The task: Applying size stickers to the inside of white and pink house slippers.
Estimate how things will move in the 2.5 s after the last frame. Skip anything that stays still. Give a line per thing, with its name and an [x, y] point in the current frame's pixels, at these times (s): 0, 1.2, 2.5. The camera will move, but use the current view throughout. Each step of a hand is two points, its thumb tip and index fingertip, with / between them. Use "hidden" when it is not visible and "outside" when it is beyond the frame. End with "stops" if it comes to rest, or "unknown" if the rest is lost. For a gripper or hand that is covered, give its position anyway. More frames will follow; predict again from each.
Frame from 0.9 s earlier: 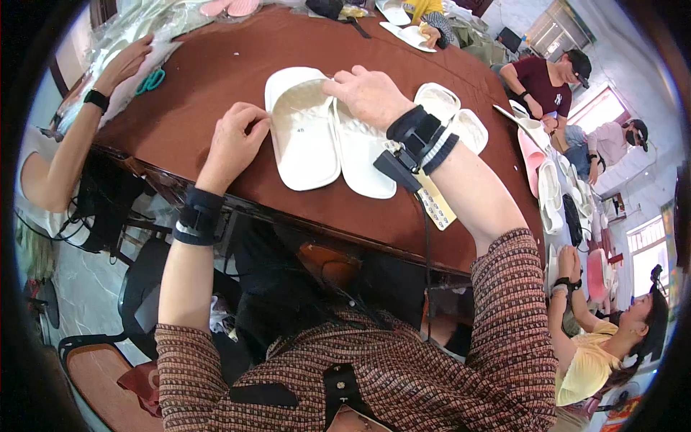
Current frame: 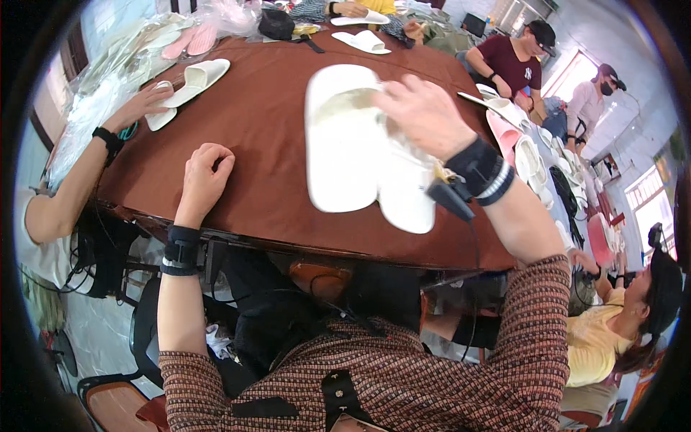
pair of white slippers: [369, 148] [412, 124] [412, 124]
single white slipper: [161, 105] [161, 105] [238, 120]
left hand: [228, 158]/[227, 156] [227, 162]/[227, 159] [224, 170]/[211, 138]
right hand: [390, 113]/[376, 102] [420, 131]/[414, 123] [404, 157]/[400, 153]

